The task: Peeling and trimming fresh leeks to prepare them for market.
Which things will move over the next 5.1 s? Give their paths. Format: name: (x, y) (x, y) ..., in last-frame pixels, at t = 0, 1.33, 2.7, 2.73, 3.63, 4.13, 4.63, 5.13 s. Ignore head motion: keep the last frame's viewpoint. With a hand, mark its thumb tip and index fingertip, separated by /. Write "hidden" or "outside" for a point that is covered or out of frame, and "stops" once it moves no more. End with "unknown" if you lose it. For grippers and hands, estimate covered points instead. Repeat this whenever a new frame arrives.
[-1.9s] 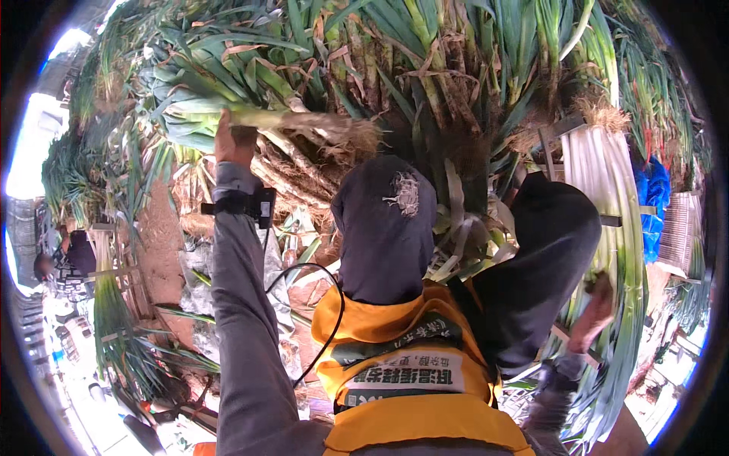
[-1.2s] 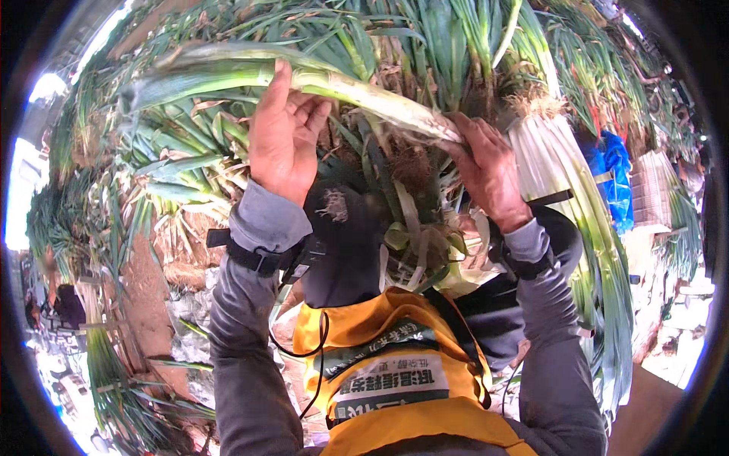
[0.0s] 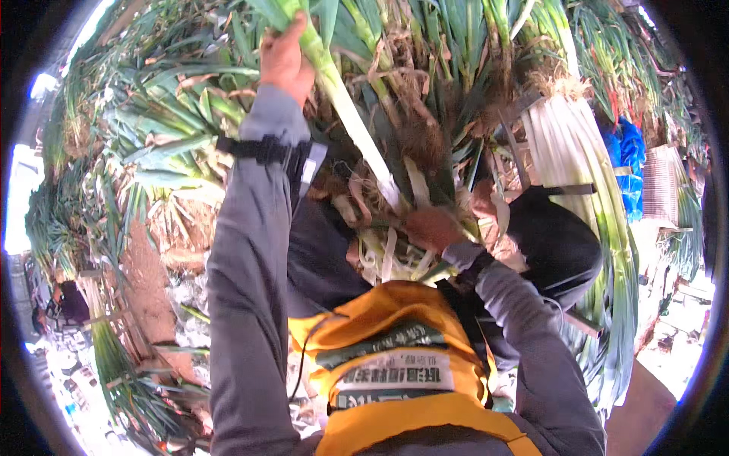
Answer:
long leek with white stalk and roots: (327, 74) (261, 81) (364, 68) (358, 67) (309, 56) (324, 64) (340, 57) (329, 72)
left hand: (301, 19)/(297, 14) (215, 47)/(198, 41) outside outside outside (245, 1)/outside outside outside
right hand: (409, 226)/(415, 221) (495, 188)/(492, 173) (380, 27)/(381, 27) (389, 22)/(385, 24) (341, 78)/(342, 88) (359, 91)/(354, 94) (360, 110)/(358, 111) (406, 215)/(419, 217)

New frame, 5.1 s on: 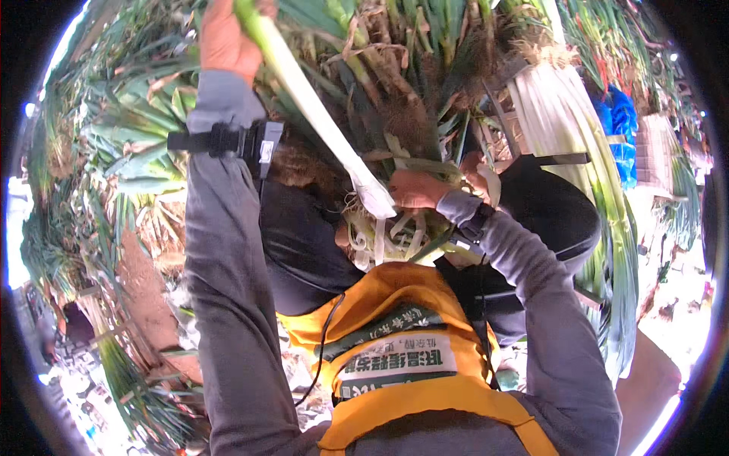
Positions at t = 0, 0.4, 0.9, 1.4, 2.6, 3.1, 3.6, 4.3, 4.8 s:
long leek with white stalk and roots: (280, 63) (248, 78) (267, 92) (258, 66) (284, 58) (268, 46) (263, 50) (271, 14) (314, 18)
left hand: outside (166, 52)/(181, 43) (216, 45)/(227, 50) (181, 30)/(205, 30) (216, 15)/(241, 11) (185, 25)/(217, 14) (181, 39)/(206, 28) outside outside
right hand: (383, 198)/(397, 198) (387, 150)/(371, 148) (375, 172)/(370, 186) (437, 177)/(439, 163) (392, 185)/(392, 172) (472, 190)/(471, 174) (396, 160)/(384, 135) (419, 139)/(425, 98) (366, 128)/(365, 112)

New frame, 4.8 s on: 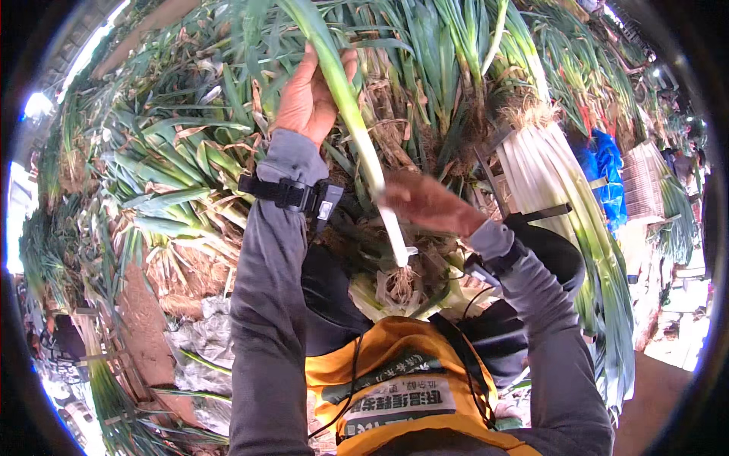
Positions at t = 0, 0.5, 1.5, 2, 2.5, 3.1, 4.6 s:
long leek with white stalk and roots: (344, 97) (359, 111) (234, 104) (326, 75) (563, 57) (596, 226) hidden
left hand: (305, 49)/(333, 48) (341, 60)/(332, 57) (186, 102)/(176, 94) (283, 74)/(296, 66) (373, 83)/(383, 88) (413, 112)/(417, 114) (522, 162)/(512, 144)
right hand: (383, 198)/(382, 183) (357, 104)/(364, 96) (426, 273)/(428, 266) (398, 90)/(376, 92) (621, 52)/(606, 49) (598, 243)/(602, 227) (464, 133)/(457, 132)

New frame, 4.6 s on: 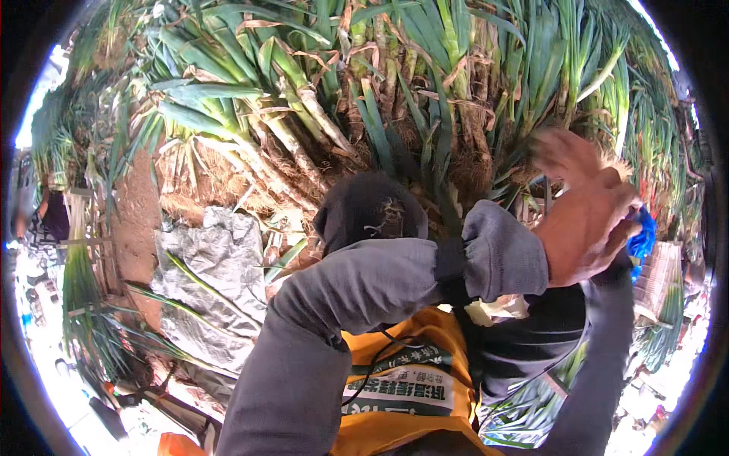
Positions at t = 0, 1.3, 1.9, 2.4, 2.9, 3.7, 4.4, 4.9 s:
thick leek with dry brown outer skin: (294, 80) (373, 50) (359, 59) (339, 49) (361, 82) (285, 58) (419, 74) hidden
slender unpeeled green leek: (285, 97) (363, 62) (312, 84) (301, 102) (301, 102) hidden hidden hidden
bunch of unpeeled leeks: (245, 125) (245, 125) (245, 125) (245, 125) (245, 125) (247, 83) (260, 65) (279, 58)
left hand: (632, 232)/(633, 211) (410, 55)/(398, 43) (365, 126)/(356, 132) (377, 92)/(378, 85) (293, 211)/(292, 218) (263, 97)/(291, 87) (276, 94)/(297, 91) (390, 45)/(393, 76)
right hand: (574, 159)/(562, 151) (414, 113)/(424, 105) (420, 138)/(433, 123) (451, 128)/(459, 113) (437, 167)/(448, 154) (348, 114)/(346, 104) (496, 194)/(491, 183) (636, 258)/(593, 244)

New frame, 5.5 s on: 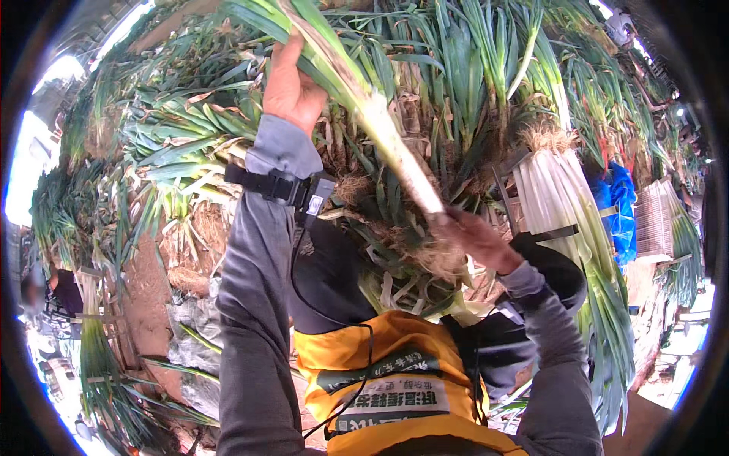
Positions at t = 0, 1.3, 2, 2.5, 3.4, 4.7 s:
thick leek with dry brown outer skin: (359, 97) (381, 146) (332, 90) (333, 79) hidden (336, 169)
left hand: (297, 36)/(304, 29) (330, 69)/(329, 59) (254, 79)/(267, 68) (260, 60)/(273, 51) (327, 89)/(359, 47) (170, 73)/(150, 64)
right hand: (446, 223)/(434, 215) (360, 103)/(368, 95) (445, 175)/(458, 143) (409, 164)/(413, 155) (493, 145)/(415, 126) (415, 197)/(399, 196)

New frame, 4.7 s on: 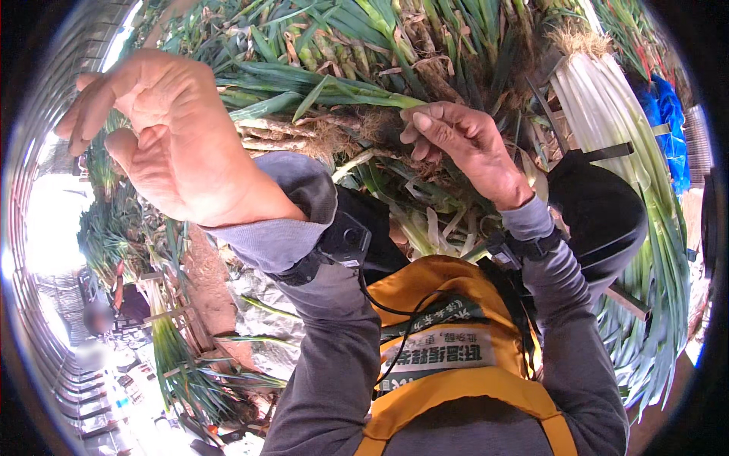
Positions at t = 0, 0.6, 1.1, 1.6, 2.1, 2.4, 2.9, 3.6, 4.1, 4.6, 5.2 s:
left hand: (93, 115)/(71, 125) (133, 114)/(165, 54) (374, 43)/(358, 33) (422, 89)/(414, 70) (428, 100)/(420, 91) (422, 109)/(417, 101) (423, 106)/(412, 106) (403, 107)/(400, 105) (412, 97)/(404, 87) (237, 59)/(254, 46) (378, 24)/(379, 14)
right hand: (425, 122)/(410, 124) (399, 130)/(387, 124) (364, 153)/(361, 137) (378, 170)/(356, 152) (388, 171)/(369, 161) (375, 197)/(370, 184) (388, 186)/(375, 172) (352, 189)/(348, 185) (302, 218)/(292, 219) (445, 81)/(445, 77) (310, 144)/(303, 139)

